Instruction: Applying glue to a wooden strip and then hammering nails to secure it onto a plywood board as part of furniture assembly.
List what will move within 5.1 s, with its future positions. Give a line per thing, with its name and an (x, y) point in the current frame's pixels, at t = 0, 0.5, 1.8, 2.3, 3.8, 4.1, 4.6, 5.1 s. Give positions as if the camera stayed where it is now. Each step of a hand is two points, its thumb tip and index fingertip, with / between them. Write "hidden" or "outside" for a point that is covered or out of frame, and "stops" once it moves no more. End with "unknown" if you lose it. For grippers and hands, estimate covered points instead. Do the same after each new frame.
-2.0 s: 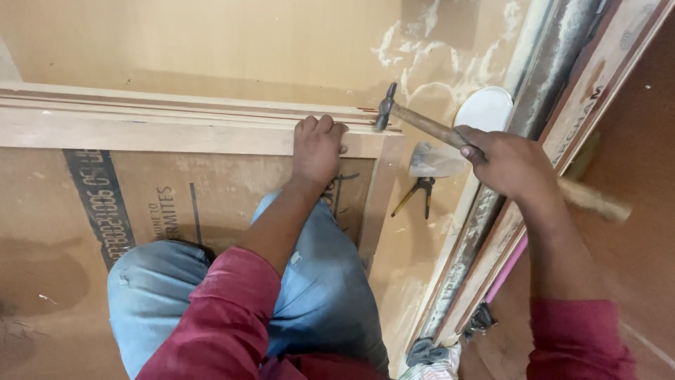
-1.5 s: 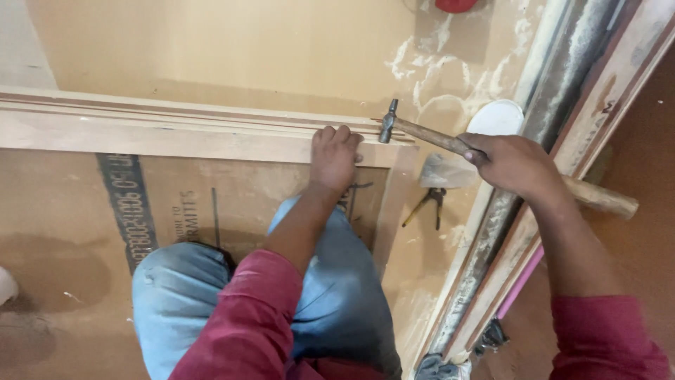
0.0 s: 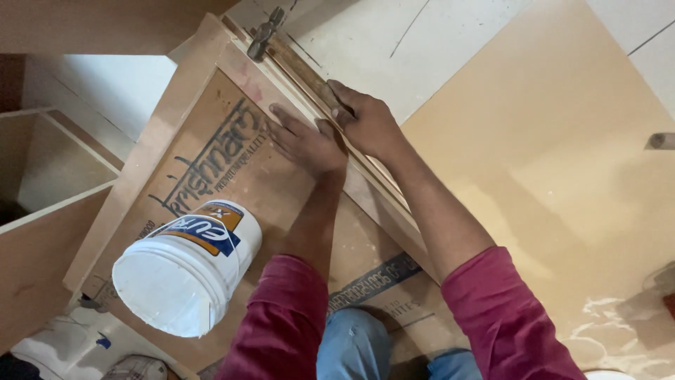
wooden-handled hammer: (322, 93) (287, 114) (281, 162) (304, 184) outside outside outside outside
small metal nail: hidden hidden hidden hidden (240, 290) (252, 272) (396, 296) (623, 334)
left hand: (320, 118)/(271, 108) (329, 110)/(280, 107) (306, 106)/(256, 104) (300, 108)/(249, 104) (245, 286)/(238, 280) (253, 269)/(252, 268) (422, 307)/(429, 301) (616, 329)/(626, 335)
right hand: (336, 110)/(334, 78) (320, 157)/(304, 118) (282, 173)/(267, 136) (308, 204)/(290, 160) outside outside outside outside

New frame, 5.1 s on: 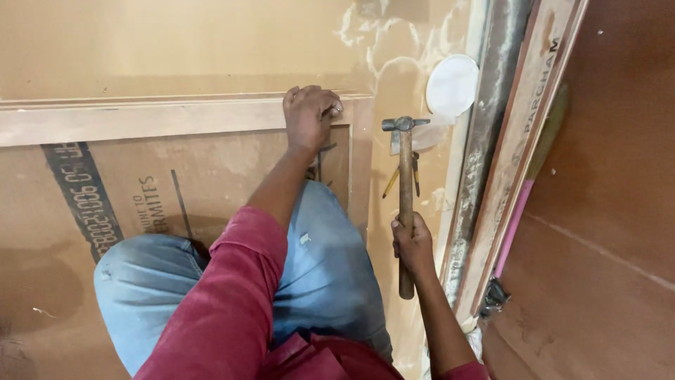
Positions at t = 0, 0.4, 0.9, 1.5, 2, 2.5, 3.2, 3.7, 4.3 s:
wooden-handled hammer: (406, 201) (386, 182) (385, 174) (385, 171) (383, 187) (377, 172) (387, 189) (378, 177) (408, 205)
small metal nail: (334, 110) (341, 113) (340, 118) (339, 113) (357, 108) hidden hidden hidden hidden
left hand: (332, 111)/(336, 108) (335, 112)/(341, 110) (335, 113)/(341, 109) (338, 118)/(340, 106) (326, 129)/(308, 99) stops
right hand: (393, 221)/(395, 222) (379, 207)/(388, 201) (382, 202)/(394, 200) (381, 197)/(391, 199) (377, 200)/(383, 207) (375, 196)/(386, 196) (384, 208)/(392, 201) (374, 196)/(384, 199) (384, 203)/(389, 201)

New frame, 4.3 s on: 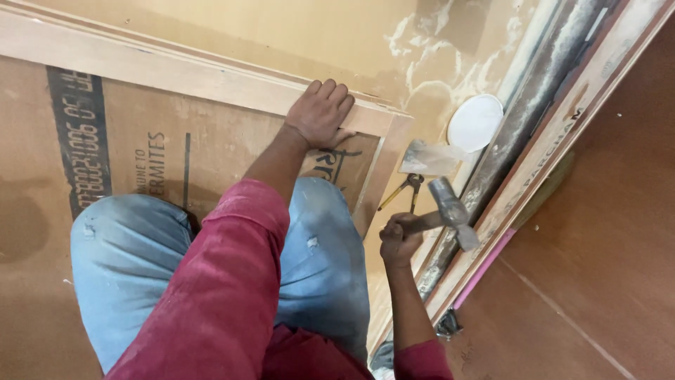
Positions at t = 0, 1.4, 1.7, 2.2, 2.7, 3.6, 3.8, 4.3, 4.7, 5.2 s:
wooden-handled hammer: (420, 224) (381, 188) (412, 185) (429, 184) (398, 167) (391, 161) (394, 174) (416, 193) (430, 179) (427, 220)
small metal nail: hidden hidden hidden (309, 75) (324, 93) (314, 96) (315, 105) stops
left hand: (353, 133)/(343, 99) (3, 266)/(15, 275) (87, 170)/(69, 156) (313, 79)/(316, 68) (319, 89)/(324, 94) (311, 93)/(315, 89) (307, 116)/(295, 71) (301, 113)/(288, 69) (299, 115)/(284, 69) (296, 116)/(282, 69)
right hand: (397, 218)/(400, 216) (376, 211)/(384, 214) (401, 206)/(402, 209) (418, 202)/(417, 212) (397, 196)/(403, 199) (390, 193)/(404, 190) (392, 205)/(401, 205) (395, 215)/(405, 208) (393, 196)/(403, 190) (382, 198)/(389, 194)

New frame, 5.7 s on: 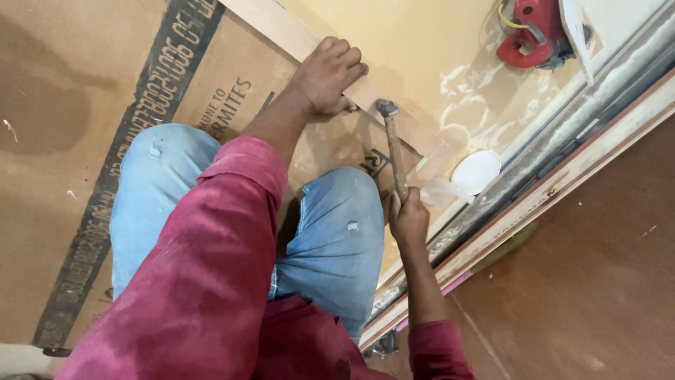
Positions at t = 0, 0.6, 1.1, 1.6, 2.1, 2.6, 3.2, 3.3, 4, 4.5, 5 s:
wooden-handled hammer: (399, 172) (458, 205) (391, 169) (415, 179) (413, 170) (426, 177) (394, 157) (382, 144) (378, 129) (380, 134) (389, 140)
left hand: (354, 111)/(360, 65) (351, 109)/(356, 64) (351, 110)/(357, 68) (146, 131)/(139, 125) outside (210, 72)/(210, 54) (310, 50)/(313, 54) (311, 52)/(312, 54) (308, 52)/(312, 52) (293, 79)/(277, 25) (289, 81)/(272, 23)
right hand: (399, 196)/(409, 197) (420, 201)/(425, 197) (394, 191)/(406, 190) (406, 197)/(413, 198) (403, 193)/(412, 194) (416, 191)/(419, 199) (389, 182)/(399, 178) (380, 175)/(391, 167) (375, 153)/(393, 151) (381, 168)/(394, 160) (377, 164)/(392, 155)

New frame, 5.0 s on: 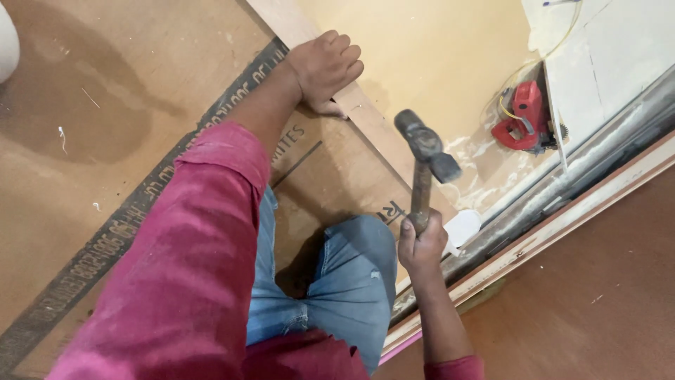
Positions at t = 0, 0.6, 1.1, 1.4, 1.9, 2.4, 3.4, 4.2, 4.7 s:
wooden-handled hammer: (421, 195) (406, 169) (462, 217) (408, 169) (402, 181) (403, 174) (395, 189) (408, 176) (374, 92)
left hand: (339, 117)/(344, 66) (339, 115)/(343, 64) (339, 115)/(341, 63) (335, 113)/(339, 62) (334, 107)/(340, 57) (124, 114)/(120, 108) (47, 93)/(42, 97) outside outside
right hand: (407, 213)/(419, 209) (400, 203)/(411, 201) (412, 215)/(417, 213) (401, 201)/(412, 199) (397, 199)/(408, 192) (394, 196)/(411, 200) (384, 206)/(405, 217) (398, 193)/(402, 202) (372, 125)/(387, 120)

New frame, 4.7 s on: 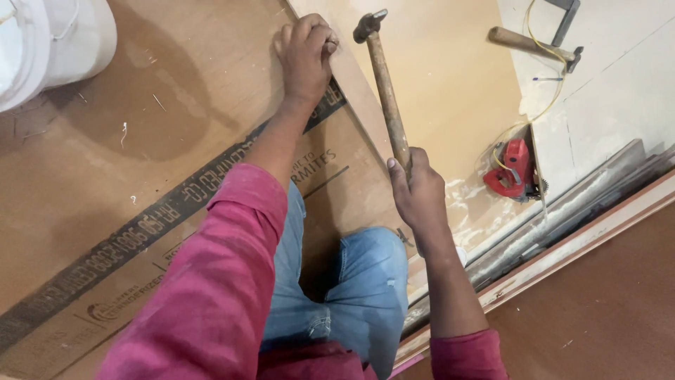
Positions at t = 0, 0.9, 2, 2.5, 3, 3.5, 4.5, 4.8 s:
wooden-handled hammer: (397, 132) (381, 120) (390, 100) (397, 89) outside outside (372, 121) (434, 146)
small metal nail: (331, 46) (329, 49) (317, 36) stops
left hand: (329, 42)/(332, 40) (330, 44)/(330, 41) (301, 54)/outside (302, 63)/(306, 5) (319, 76)/(330, 28) (318, 77)/(324, 28) (318, 56)/outside (318, 53)/outside
right hand: (393, 160)/(405, 157) (379, 143)/(398, 147) (377, 141)/(392, 139) (396, 101)/(393, 90) outside outside (376, 149)/(390, 147) (388, 154)/(392, 152)

